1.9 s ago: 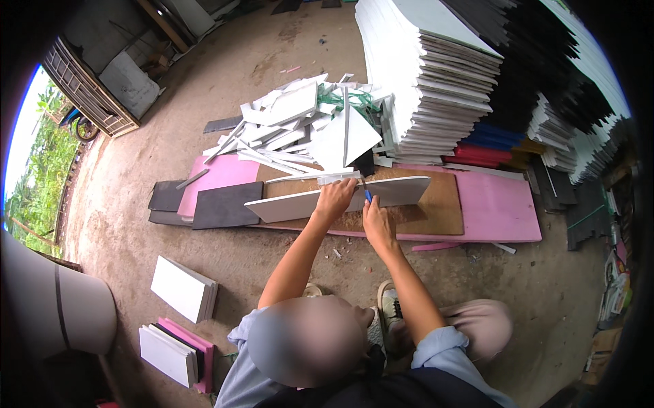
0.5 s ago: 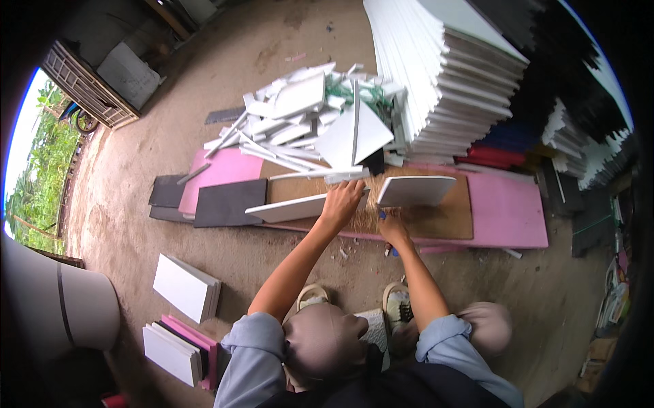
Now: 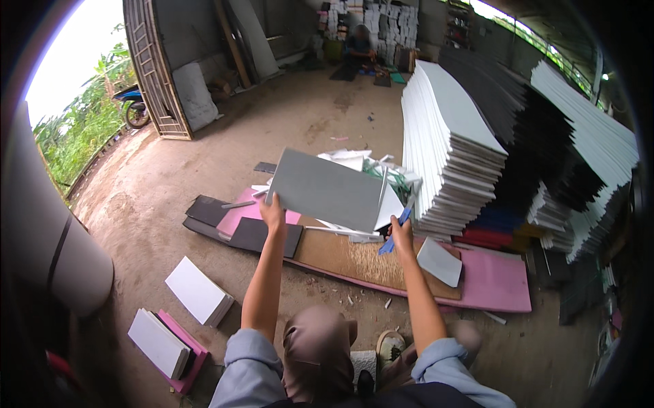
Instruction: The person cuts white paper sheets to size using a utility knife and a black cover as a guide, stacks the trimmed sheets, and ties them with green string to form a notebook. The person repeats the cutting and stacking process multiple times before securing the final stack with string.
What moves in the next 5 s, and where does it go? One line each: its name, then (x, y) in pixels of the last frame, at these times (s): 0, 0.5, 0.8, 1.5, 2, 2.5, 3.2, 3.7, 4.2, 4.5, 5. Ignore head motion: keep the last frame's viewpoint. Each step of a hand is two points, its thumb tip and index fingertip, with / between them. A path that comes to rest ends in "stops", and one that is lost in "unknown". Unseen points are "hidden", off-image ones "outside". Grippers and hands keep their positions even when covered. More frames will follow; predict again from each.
blue utility knife: (396, 230) (355, 236) (364, 241) (312, 234) (324, 245) (313, 236) (313, 236) (313, 236) (313, 236) (321, 227) (332, 225)
large white sheet: (327, 191) (338, 224) (348, 251) (305, 252) (316, 240) (299, 240) (278, 240) (279, 243) (274, 246) hidden hidden
black cover board: (261, 237) (261, 237) (261, 237) (265, 249) (298, 248) (306, 249) (305, 249) (305, 250) (301, 253) stops
left hand: (279, 193)/(275, 191) (313, 260)/(307, 260) (268, 257)/(257, 272) (250, 266)/(240, 261) (290, 263)/(276, 257) (297, 263)/(279, 252) (298, 266)/(280, 251) (296, 268)/(283, 253) (293, 272)/(278, 255) (292, 269)/(270, 256) unknown
right hand: (392, 216)/(397, 219) (354, 235)/(365, 230) (371, 253)/(375, 250) (320, 243)/(326, 241) (338, 244)/(343, 237) (324, 252)/(328, 240) (324, 253)/(327, 240) (324, 252)/(326, 239) (321, 256)/(323, 241) (332, 248)/(337, 238) (337, 249)/(345, 245)

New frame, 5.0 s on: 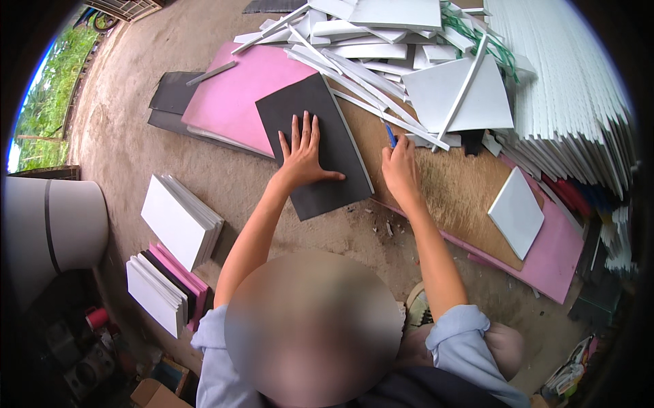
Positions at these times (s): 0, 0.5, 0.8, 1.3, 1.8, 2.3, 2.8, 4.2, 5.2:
blue utility knife: (391, 138) (312, 80) (330, 105) (376, 224) (313, 92) (374, 227) (385, 156) (536, 384) (549, 407)
large white sheet: hidden hidden hidden hidden hidden hidden hidden (383, 177) (370, 163)
black cover board: (312, 145) (310, 144) (314, 143) (312, 145) (307, 146) (310, 147) (318, 143) (265, 139) (265, 139)
right hand: (385, 146)/(398, 139) (335, 94)/(340, 87) (337, 90)/(345, 85) (388, 210)/(395, 206) (333, 90)/(337, 84) (381, 200)/(386, 195) (379, 143)/(391, 133) (490, 164)/(500, 155) (466, 166)/(470, 166)

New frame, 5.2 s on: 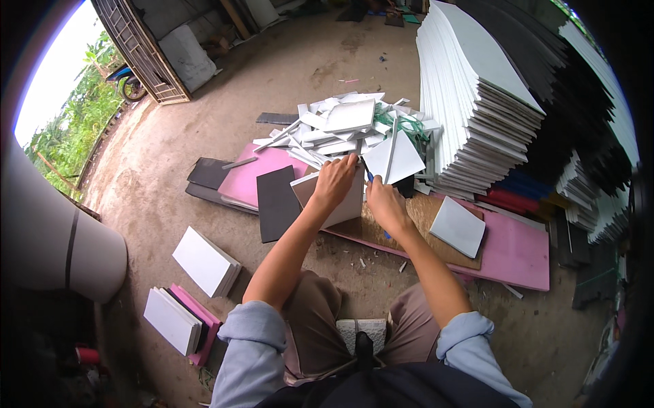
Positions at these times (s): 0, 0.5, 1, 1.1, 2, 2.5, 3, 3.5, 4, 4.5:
blue utility knife: (374, 189) (375, 195) (372, 195) (375, 197) (365, 257) (402, 222) (405, 179) (409, 197) (396, 211) (396, 211)
large white sheet: (329, 197) (327, 197) (324, 194) (327, 194) (327, 194) (323, 196) (341, 195) (328, 186) (286, 184) (218, 238)
left hand: (350, 172)/(351, 160) (351, 176)/(353, 168) (361, 167)/(354, 160) (362, 167)/(355, 161) (359, 169)/(353, 163) (339, 158)/(333, 150) (301, 154)/(295, 149) (275, 175)/(277, 183) (281, 216)/(265, 210) (222, 281)/(213, 272)
right hand: (369, 185)/(377, 188) (370, 187)/(373, 190) (370, 190)/(374, 193) (371, 192)/(376, 196) (360, 239)/(367, 240) (390, 213)/(398, 209) (390, 184)/(396, 172) (400, 192)/(407, 189) (345, 190)/(341, 199) (255, 245)/(255, 232)

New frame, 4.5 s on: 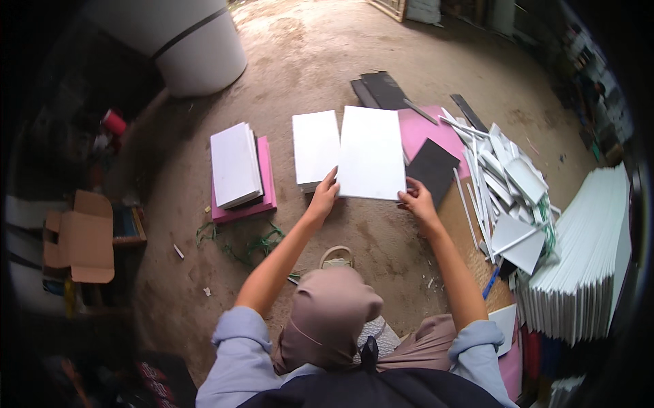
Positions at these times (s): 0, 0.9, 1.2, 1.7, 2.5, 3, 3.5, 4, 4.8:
large white sheet: (372, 152) (319, 148) hidden hidden hidden hidden hidden hidden hidden
green string: (250, 245) (250, 245) (250, 245) (250, 245) (250, 245) (250, 245) (250, 245) (250, 245) (272, 247)
left hand: (337, 187)/(334, 170) (315, 183)/(291, 168) (352, 178)/(346, 167) (403, 208)/(401, 196) (378, 280)/(373, 258) (145, 178)/(156, 175) (144, 232)/(151, 231) (249, 240)/(253, 238) (284, 234)/(288, 227)
right hand: (397, 192)/(402, 181) (333, 180)/(342, 160) (368, 184)/(365, 179) (454, 220)/(448, 217) (542, 239)/(530, 237) (434, 169)/(413, 169) (281, 249)/(283, 250) (280, 261)/(290, 258) (295, 242)/(298, 239)

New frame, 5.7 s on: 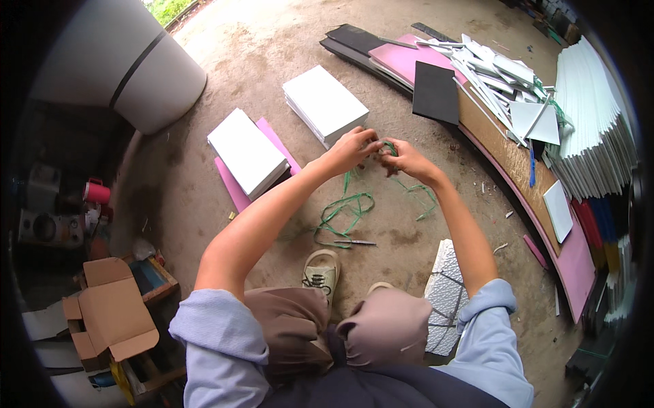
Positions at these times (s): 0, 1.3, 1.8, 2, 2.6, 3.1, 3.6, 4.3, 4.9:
stack of white sheets: (325, 104) (325, 104) (325, 104) (325, 104) (325, 104) (325, 110) (330, 109) (346, 111) (358, 78)
green string: (363, 184) (414, 126) (489, 105) (428, 148) (377, 172) stops
left hand: (382, 147)/(376, 141) (329, 145)/(324, 154) (394, 134)/(387, 138) (343, 171)/(337, 172) (325, 139)/(308, 143) (319, 126)/(315, 143) (317, 122)/(321, 139) (348, 116)/(325, 122) (354, 120)/(328, 103)
right hand: (376, 158)/(379, 143) (496, 113)/(497, 118) (582, 98)/(581, 97) (493, 139)/(495, 139) (393, 117)/(402, 109) (343, 111)/(355, 101) (346, 108)/(351, 90) (364, 103)/(367, 111) (361, 121)/(378, 99)

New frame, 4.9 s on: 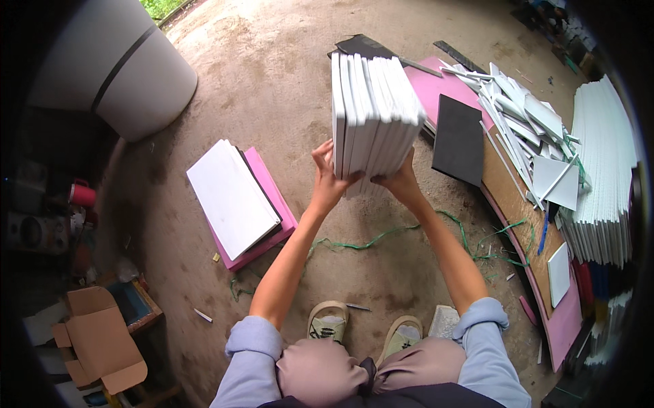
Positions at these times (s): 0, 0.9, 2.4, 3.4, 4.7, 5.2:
stack of white sheets: (374, 117) (414, 217) (394, 232) (392, 225) stops
green string: (388, 234) (388, 234) (433, 223) (384, 230) (391, 209) (441, 212)
left hand: (363, 175)/(332, 146) (402, 227)/(382, 205) (412, 237)/(405, 201) (334, 244)/(331, 237) (394, 203)/(390, 205) (391, 205)/(389, 204)
right hand: (371, 176)/(395, 148) (424, 220)/(445, 214) (444, 223)/(447, 219) (388, 221)/(397, 219) (390, 215)/(387, 202) (503, 199)/(498, 206)

